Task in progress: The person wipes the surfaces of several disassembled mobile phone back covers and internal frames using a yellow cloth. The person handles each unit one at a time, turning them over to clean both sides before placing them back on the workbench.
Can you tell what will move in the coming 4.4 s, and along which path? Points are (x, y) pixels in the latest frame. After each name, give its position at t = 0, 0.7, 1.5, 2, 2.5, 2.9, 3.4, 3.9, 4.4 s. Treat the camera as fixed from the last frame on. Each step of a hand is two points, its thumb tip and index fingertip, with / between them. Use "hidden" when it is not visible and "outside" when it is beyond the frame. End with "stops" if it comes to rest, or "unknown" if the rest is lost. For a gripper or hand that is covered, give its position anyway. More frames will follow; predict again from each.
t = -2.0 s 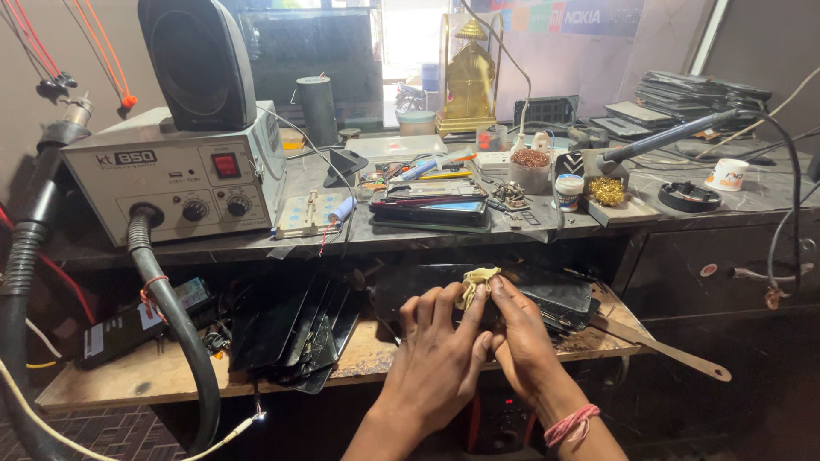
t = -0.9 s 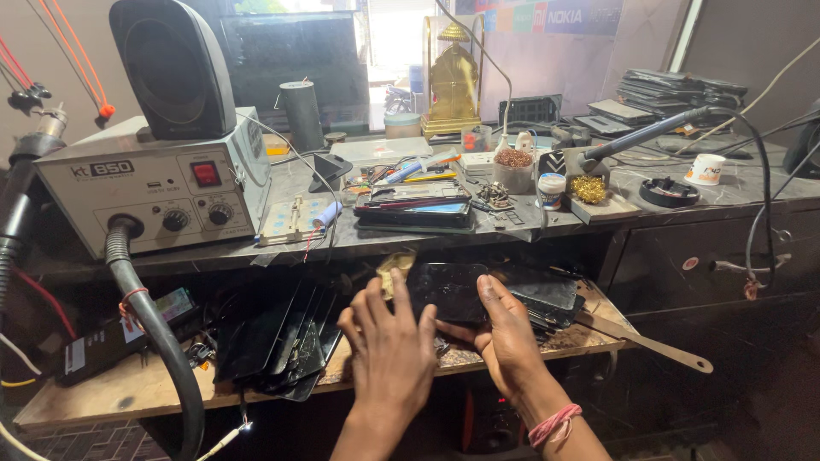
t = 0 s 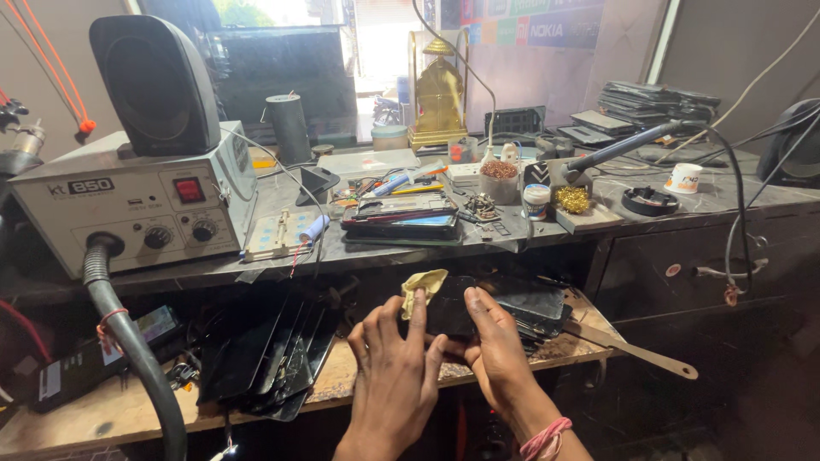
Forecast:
yellow cloth: (422, 288) (446, 292) (429, 301) (382, 285) (450, 305) (391, 300) (438, 300) (398, 302) (414, 287)
black phone panel with grey reverse: (436, 307) (422, 301) (407, 306) (427, 308) (405, 309) (427, 310) (409, 308) (423, 316) (429, 317)
left hand: (442, 344)/(417, 294) (460, 353)/(440, 299) (459, 359)/(422, 312) (422, 329)/(379, 289) (473, 369)/(449, 314) (429, 351)/(386, 312) (454, 356)/(424, 307) (410, 349)/(389, 311) (410, 329)/(403, 294)

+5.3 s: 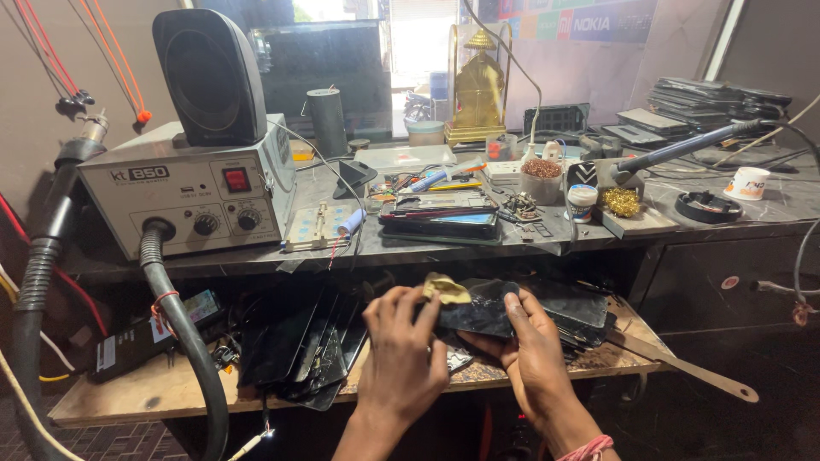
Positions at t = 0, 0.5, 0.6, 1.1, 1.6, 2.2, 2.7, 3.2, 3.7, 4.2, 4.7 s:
yellow cloth: (445, 289) (438, 293) (427, 289) (402, 294) (363, 279) (462, 297) (469, 298) (435, 321) (407, 350) (397, 373) (400, 361)
black phone panel with grey reverse: (466, 312) (463, 312) (464, 311) (441, 305) (441, 299) (435, 299) (439, 296) (458, 310) (456, 313) (450, 313) (443, 319)
left hand: (434, 345)/(431, 296) (428, 339)/(425, 293) (419, 334)/(414, 295) (396, 324)/(389, 297) (367, 310)/(350, 279) (453, 351)/(452, 311) (449, 358)/(455, 309) (429, 338)/(423, 315) (414, 350)/(403, 301) (397, 351)/(399, 323) (401, 364)/(396, 284)
right hand: (513, 293)/(489, 290) (514, 298)/(493, 281) (516, 294)/(497, 278) (481, 311)/(472, 289) (490, 304)/(475, 299) (492, 305)/(472, 303) (495, 305)/(478, 306) (496, 308)/(499, 290) (511, 308)/(502, 290) (521, 291)/(481, 297) (493, 299)/(481, 314)

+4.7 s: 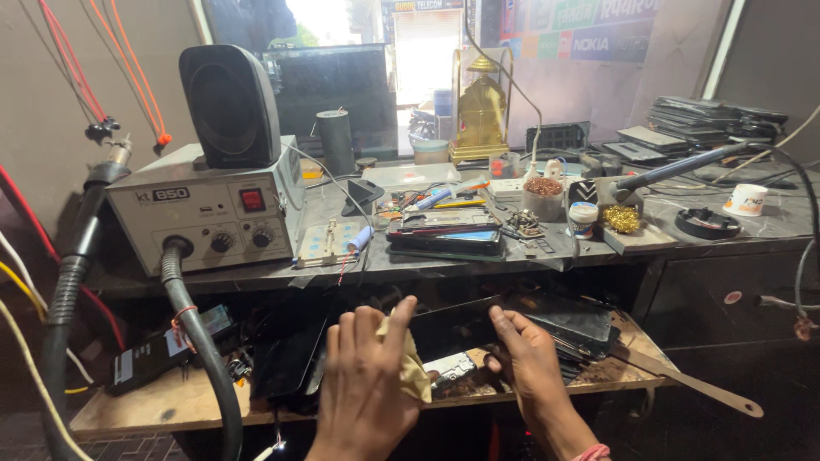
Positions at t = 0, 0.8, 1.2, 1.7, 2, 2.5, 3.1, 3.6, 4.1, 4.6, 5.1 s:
yellow cloth: (407, 369) (333, 398) (317, 358) (314, 347) (382, 348) (401, 348) (421, 348) (412, 342) (395, 326) (389, 317) (401, 325)
black phone panel with grey reverse: (448, 329) (348, 356) (307, 334) (297, 321) (271, 344) stops
silver phone internal frame: (443, 364) (443, 364) (443, 364) (443, 364) (443, 364) (444, 359) (433, 369) (431, 372) (415, 370) (405, 360) (427, 355)
left hand: (409, 372)/(404, 294) (370, 402)/(288, 387) (342, 353)/(269, 363) (335, 342)/(276, 359) (421, 348)/(369, 319) (429, 314)/(416, 319) (417, 301)/(414, 318) (381, 311)/(393, 305) (366, 309)/(371, 301) (363, 306)/(366, 297) (374, 314)/(379, 300)
right hand: (497, 310)/(486, 324) (489, 310)/(478, 311) (489, 312)/(481, 311) (490, 312)/(484, 310) (472, 321)/(467, 324) (455, 333)/(458, 336) (421, 373)/(453, 339) (418, 379)/(453, 333) (418, 380)/(452, 343) (426, 367)/(446, 361) (471, 309)/(468, 344)

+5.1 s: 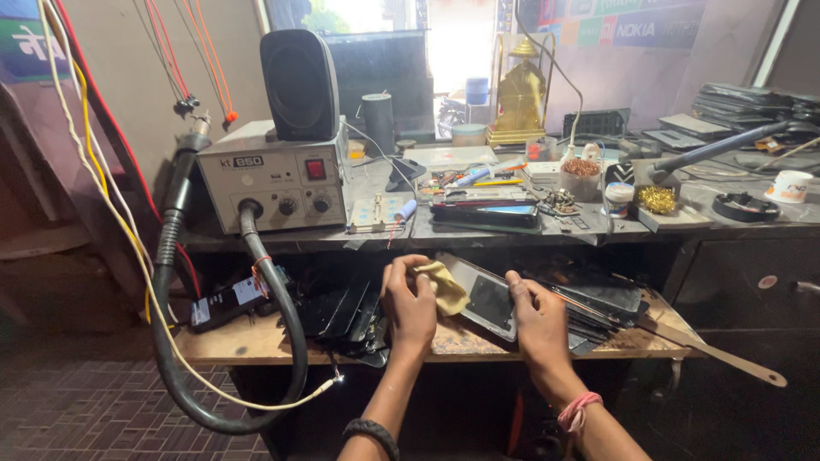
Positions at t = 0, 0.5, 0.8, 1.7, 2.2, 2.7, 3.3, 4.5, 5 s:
yellow cloth: (443, 287) (498, 311) (484, 285) (464, 277) (516, 291) (451, 271) (479, 273) (428, 268) (425, 277)
left hand: (420, 275)/(424, 264) (487, 318)/(502, 301) (476, 307)/(488, 277) (463, 286)/(461, 276) (509, 305)/(514, 288) (450, 282)/(447, 271) (480, 282)/(474, 276) (426, 272)/(430, 265) (422, 273)/(432, 271)
right hand: (510, 275)/(505, 308) (520, 270)/(500, 291) (525, 267)/(505, 285) (533, 266)/(503, 284) (537, 268)/(509, 282) (536, 267)/(506, 283) (534, 267)/(506, 280) (542, 267)/(512, 278) (528, 269)/(507, 272)

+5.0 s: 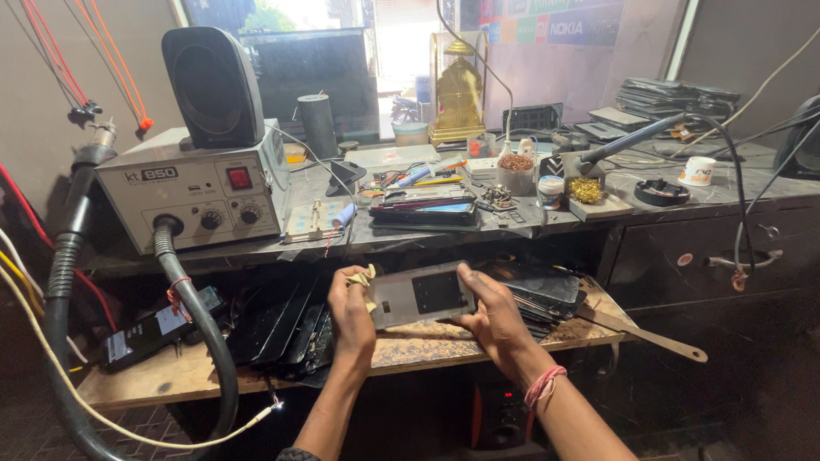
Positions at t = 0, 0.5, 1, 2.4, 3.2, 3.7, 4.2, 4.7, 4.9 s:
yellow cloth: (364, 284) (371, 290) (378, 300) (416, 294) (443, 302) (458, 289) (389, 287) hidden hidden
silver phone internal frame: (420, 296) (419, 265) (437, 288) (432, 297) (427, 292) (420, 295) (429, 296) (437, 294) (438, 293)
left hand: (360, 280)/(371, 277) (368, 305)/(388, 274) (381, 306)/(403, 293) (415, 300)/(419, 284) (437, 316)/(439, 295) (451, 300)/(453, 288) (376, 305)/(371, 289) (428, 324)/(435, 298) (426, 324)/(438, 302)
right hand: (465, 268)/(447, 272) (484, 255)/(443, 277) (483, 269)/(452, 281) (477, 276)/(455, 278) (474, 275)/(452, 277) (471, 279)/(452, 281) (477, 276)/(455, 279) stops

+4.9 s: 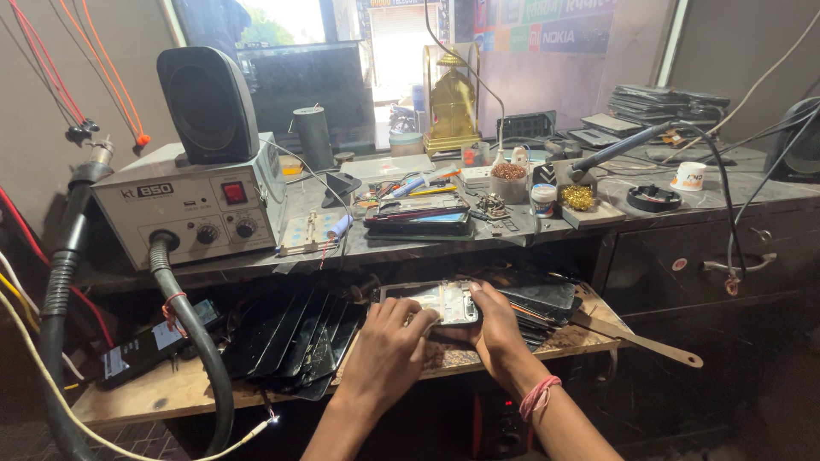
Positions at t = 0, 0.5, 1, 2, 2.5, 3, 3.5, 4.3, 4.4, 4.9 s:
yellow cloth: hidden hidden hidden (300, 296) (289, 297) (284, 288) (407, 312) (397, 307) stops
silver phone internal frame: (430, 305) (403, 292) (281, 311) (261, 312) (252, 312) (256, 308) (273, 317) stops
left hand: (419, 336)/(431, 314) (405, 340)/(416, 308) (319, 323)/(321, 301) (299, 305)/(289, 296) (286, 305)/(274, 302) (284, 294)/(272, 291) (409, 314)/(408, 302) (400, 296)/(400, 300) stops
right hand: (475, 285)/(453, 286) (479, 275)/(451, 275) (479, 274)/(462, 278) (476, 272)/(454, 284) (475, 272)/(453, 284) (476, 271)/(455, 284) (477, 270)/(456, 285) (442, 303)/(435, 300) (453, 294)/(452, 287) (489, 310)/(505, 280)

